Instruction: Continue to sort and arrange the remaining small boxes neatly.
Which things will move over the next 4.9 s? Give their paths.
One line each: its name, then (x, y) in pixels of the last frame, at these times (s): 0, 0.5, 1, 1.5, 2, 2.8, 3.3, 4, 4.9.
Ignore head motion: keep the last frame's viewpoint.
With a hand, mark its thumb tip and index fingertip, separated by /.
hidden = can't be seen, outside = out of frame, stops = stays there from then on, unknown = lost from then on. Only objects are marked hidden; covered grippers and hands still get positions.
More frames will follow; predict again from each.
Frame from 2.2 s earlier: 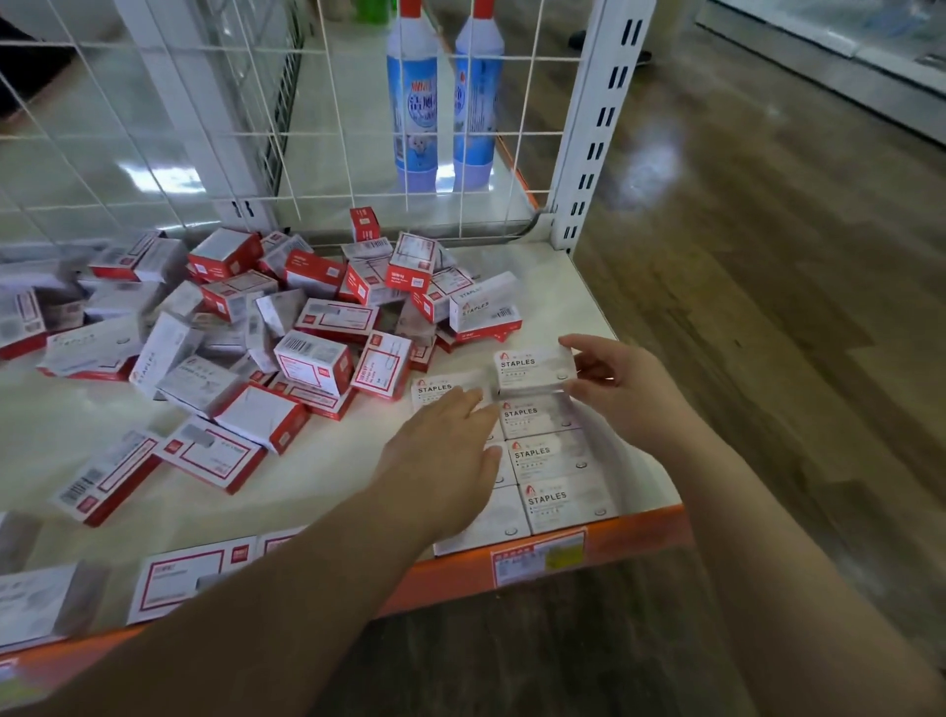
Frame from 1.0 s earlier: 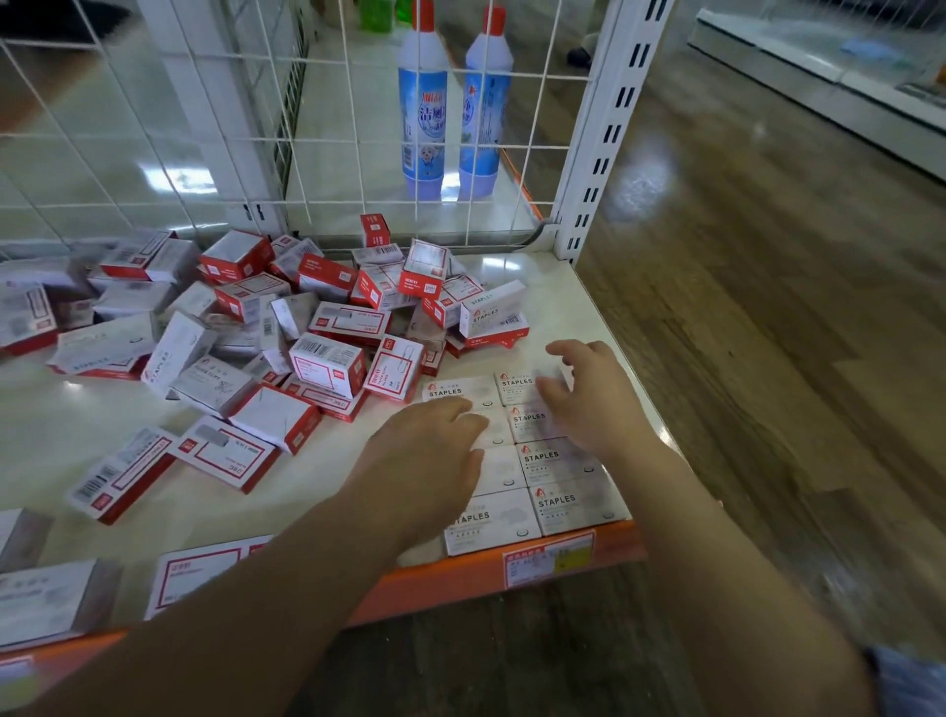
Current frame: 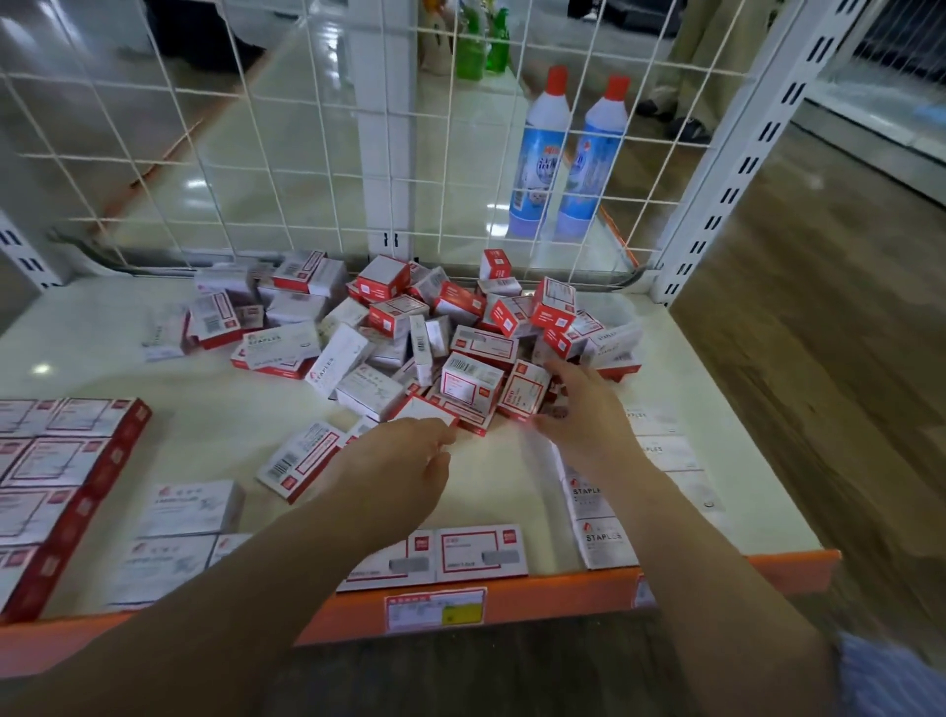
small red and white box: (523, 390) (523, 395) (422, 443) (403, 510) (418, 472) (422, 482) (481, 485) (372, 464) (172, 394)
left hand: (450, 433)/(462, 416) (423, 426)/(424, 433) (391, 448)/(395, 478) (376, 493)/(389, 478) (381, 486)/(392, 460) (384, 510)/(389, 474) (426, 554)/(432, 513) (280, 475)/(299, 444) (76, 436)/(79, 388)
right hand: (520, 409)/(531, 362) (519, 424)/(538, 365) (409, 482)/(437, 405) (419, 477)/(405, 456) (446, 446)/(438, 433) (443, 512)/(432, 448) (496, 507)/(489, 452) (388, 482)/(377, 444) (190, 408)/(200, 368)

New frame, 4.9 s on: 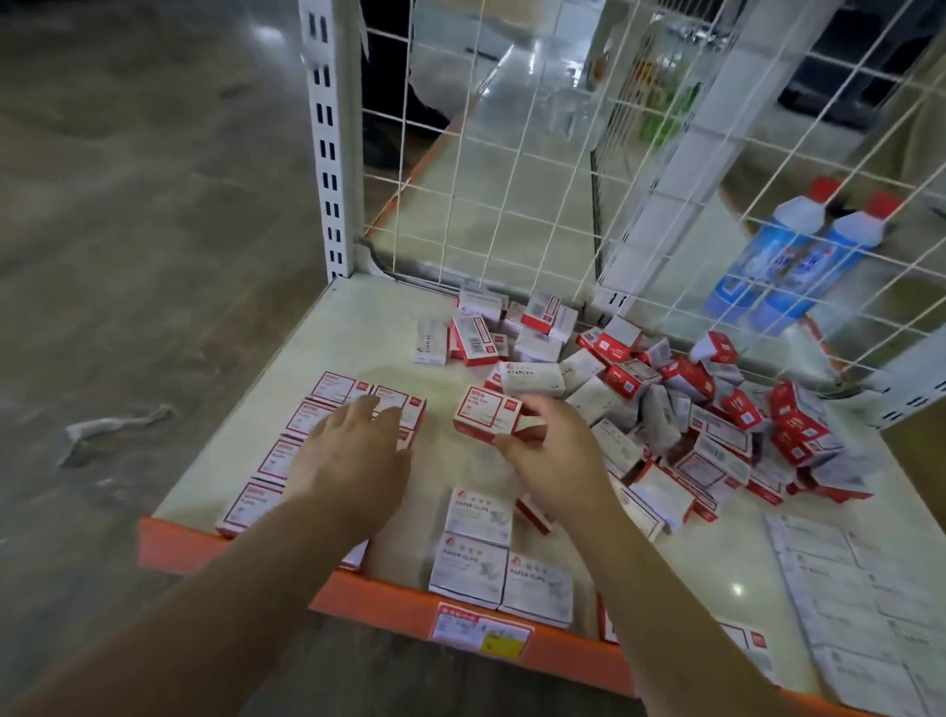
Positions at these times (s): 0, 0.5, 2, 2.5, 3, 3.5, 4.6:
small red and white box: (486, 412) (425, 368) (366, 364) (365, 363) stops
white staples box: (532, 378) (532, 378) (532, 378) (532, 378) (532, 378) (533, 378) (573, 444)
left hand: (412, 428)/(405, 384) (384, 399)/(392, 381) (379, 392)/(392, 371) (385, 401)/(396, 371) (446, 418)/(459, 398) (505, 423)/(513, 413) (530, 436)/(523, 413)
right hand: (494, 428)/(499, 392) (427, 377)/(433, 349) (376, 365)/(358, 340) (381, 353)/(367, 332) (483, 362)/(470, 348) (551, 386)/(543, 363) (582, 463)/(584, 424)

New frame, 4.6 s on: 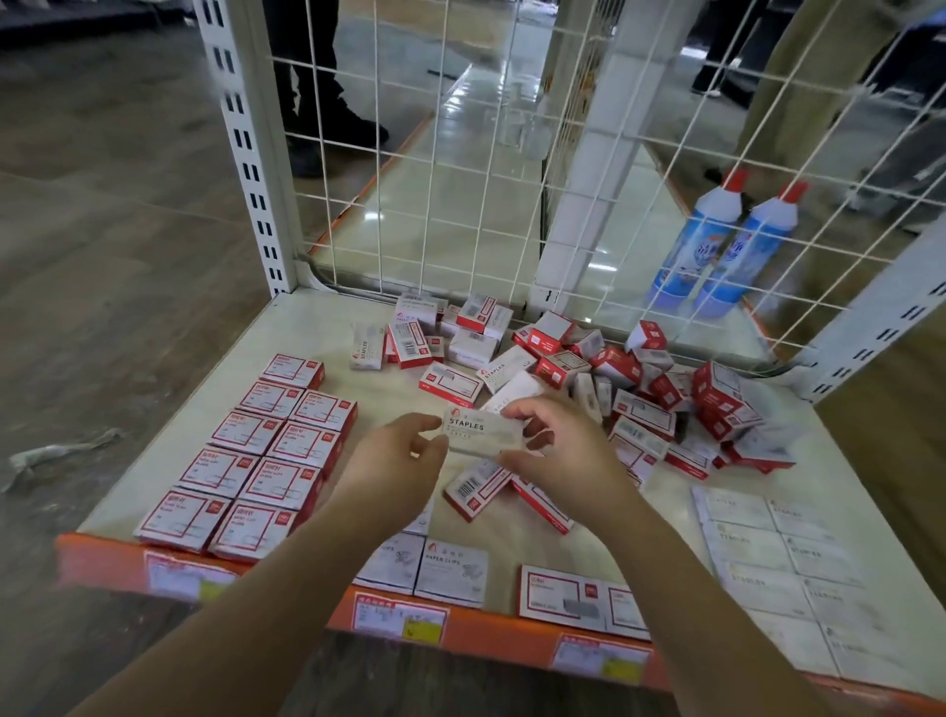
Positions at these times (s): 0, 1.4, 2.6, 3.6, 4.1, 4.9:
white staples box: (485, 432) (571, 514) (803, 513) (787, 488) (769, 472) (757, 475)
left hand: (442, 427)/(441, 406) (510, 494)/(509, 475) (718, 546)/(711, 500) (750, 542)/(742, 501) (752, 543)/(744, 500) (743, 511)/(729, 465)
right hand: (493, 449)/(494, 411) (580, 523)/(580, 480) (788, 526)/(788, 490) (762, 492)/(756, 480) (749, 474)/(739, 458) (758, 476)/(726, 454)

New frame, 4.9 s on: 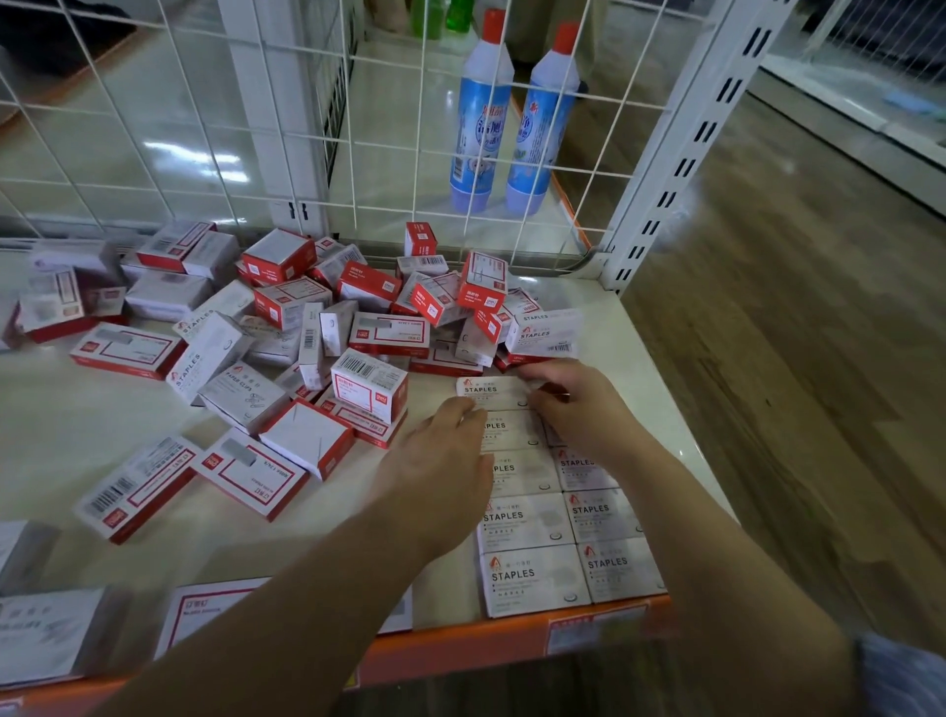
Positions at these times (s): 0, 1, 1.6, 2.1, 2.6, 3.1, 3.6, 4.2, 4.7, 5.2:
white staples box: (544, 331) (544, 330) (542, 372) (502, 416) (508, 432) (565, 413) (584, 383) (567, 388) (559, 393) (559, 393)
left hand: (499, 436)/(493, 382) (495, 408)/(498, 371) (468, 410)/(466, 369) (459, 423)/(456, 401) (464, 443)/(454, 423) (510, 460)/(505, 398) (553, 434)/(545, 377) (549, 416)/(549, 394) (540, 424)/(545, 380) (521, 421)/(516, 376)
right hand: (534, 387)/(500, 369) (562, 340)/(577, 292) (572, 341)/(560, 330) (534, 407)/(518, 387) (538, 450)/(522, 393) (579, 432)/(575, 388) (600, 393)/(595, 354) (584, 382)/(578, 354) (580, 371)/(583, 336) (556, 353)/(561, 336)

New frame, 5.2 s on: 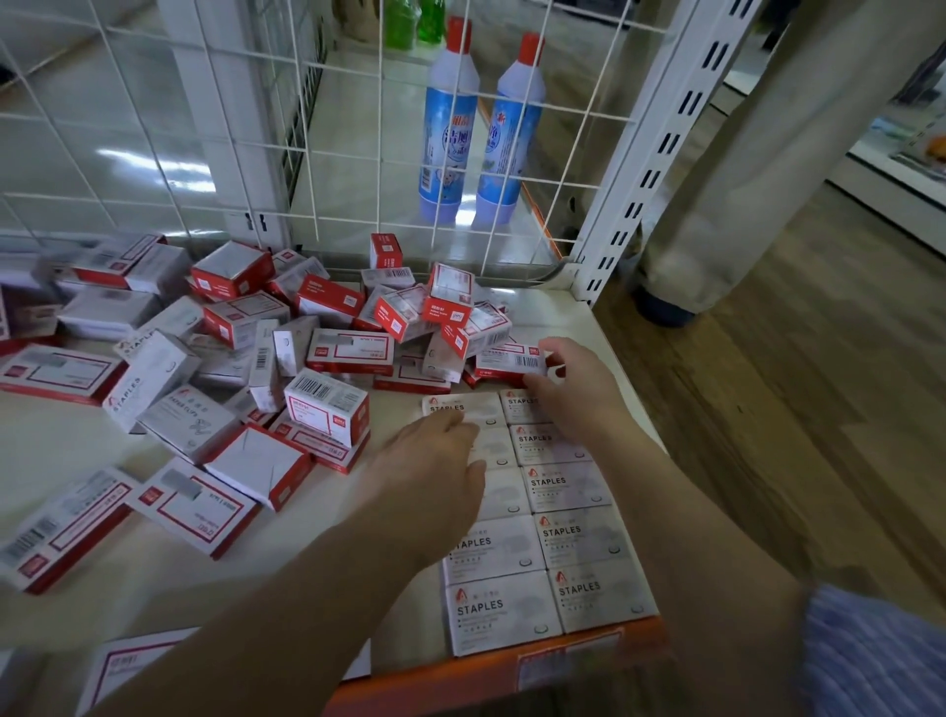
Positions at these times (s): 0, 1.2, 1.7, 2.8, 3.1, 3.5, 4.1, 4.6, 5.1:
flat red and white box: (511, 359) (357, 441) (232, 492) (197, 495) (184, 505) (185, 532) (296, 567) (305, 581) (306, 579)
left hand: (488, 440)/(484, 392) (276, 419)/(306, 428) (190, 450)/(206, 498) (165, 476)/(202, 437) (172, 515)/(157, 480) (171, 542)/(169, 498) (211, 621)/(243, 563) (265, 612)/(285, 523) (296, 603)/(306, 508)
right hand: (526, 367)/(532, 349) (392, 457)/(411, 396) (310, 510)/(311, 422) (259, 493)/(231, 459) (261, 524)/(238, 423) (265, 543)/(227, 458) (337, 573)/(341, 495) (365, 538)/(352, 509) (353, 568)/(348, 514)

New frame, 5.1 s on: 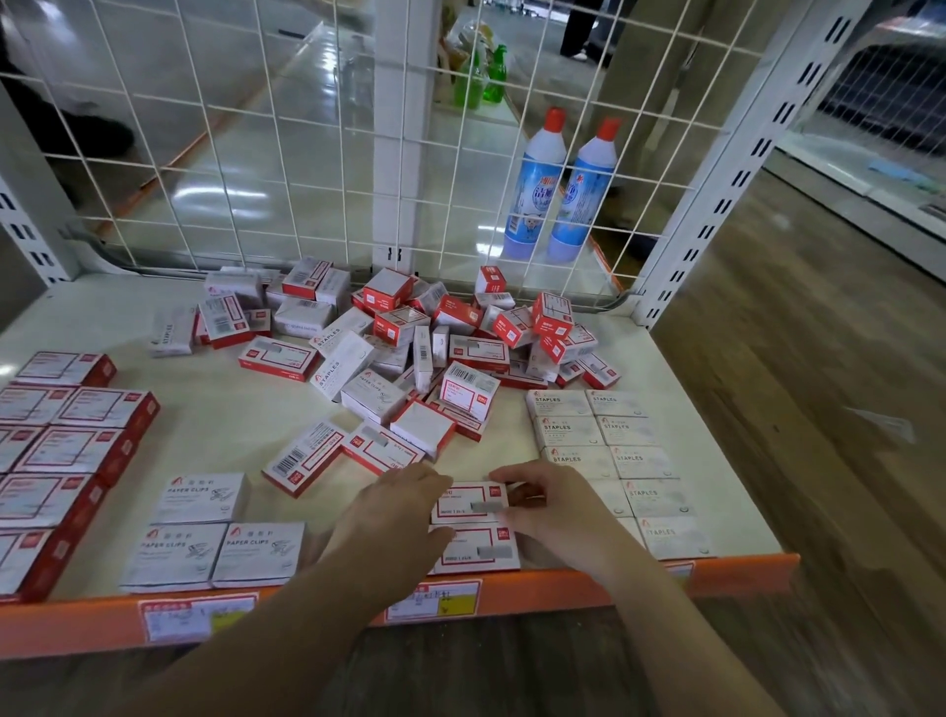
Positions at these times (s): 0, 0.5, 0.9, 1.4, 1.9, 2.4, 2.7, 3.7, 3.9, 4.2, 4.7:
small red and white box: (469, 392) (469, 392) (469, 392) (461, 393) (430, 437) (401, 438) (385, 447) (157, 394) (142, 376) (110, 357) (83, 361)
left hand: (464, 518)/(460, 459) (465, 516)/(460, 460) (433, 477)/(438, 437) (391, 460)/(406, 436) (412, 434)/(413, 402) (373, 431)/(381, 405) (365, 445)/(364, 412) (80, 423)/(86, 368) (53, 401)/(50, 345) (44, 389)/(64, 344) (54, 383)/(65, 339)
right hand: (492, 505)/(483, 469) (492, 497)/(486, 461) (486, 402)/(498, 373) (488, 385)/(490, 371) (469, 407)/(449, 419) (419, 470)/(418, 402) (413, 470)/(404, 412) (227, 421)/(207, 384) (191, 399)/(195, 352) (154, 374)/(160, 338) (128, 374)/(145, 340)

